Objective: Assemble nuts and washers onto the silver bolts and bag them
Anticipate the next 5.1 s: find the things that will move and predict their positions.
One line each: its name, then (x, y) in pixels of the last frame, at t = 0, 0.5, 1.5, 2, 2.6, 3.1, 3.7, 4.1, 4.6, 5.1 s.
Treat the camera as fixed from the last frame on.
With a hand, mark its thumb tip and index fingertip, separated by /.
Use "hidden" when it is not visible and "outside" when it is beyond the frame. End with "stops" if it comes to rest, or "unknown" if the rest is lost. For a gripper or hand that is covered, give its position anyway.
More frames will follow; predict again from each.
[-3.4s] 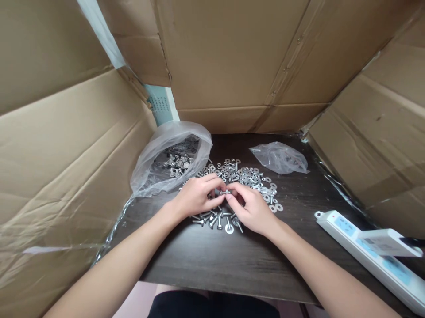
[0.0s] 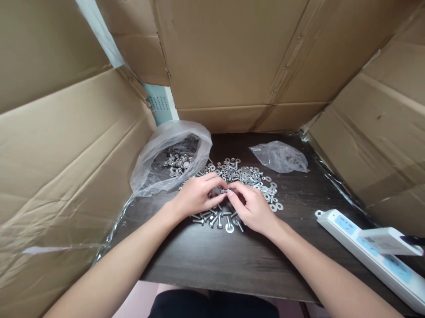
right hand: (229, 192)/(225, 193) (228, 192)/(226, 196) (229, 190)/(228, 198) (229, 193)/(226, 196) (228, 193)/(225, 194) (228, 192)/(226, 196) (227, 195)/(227, 195) (229, 193)/(229, 195) (229, 190)/(230, 200) (231, 190)/(229, 199)

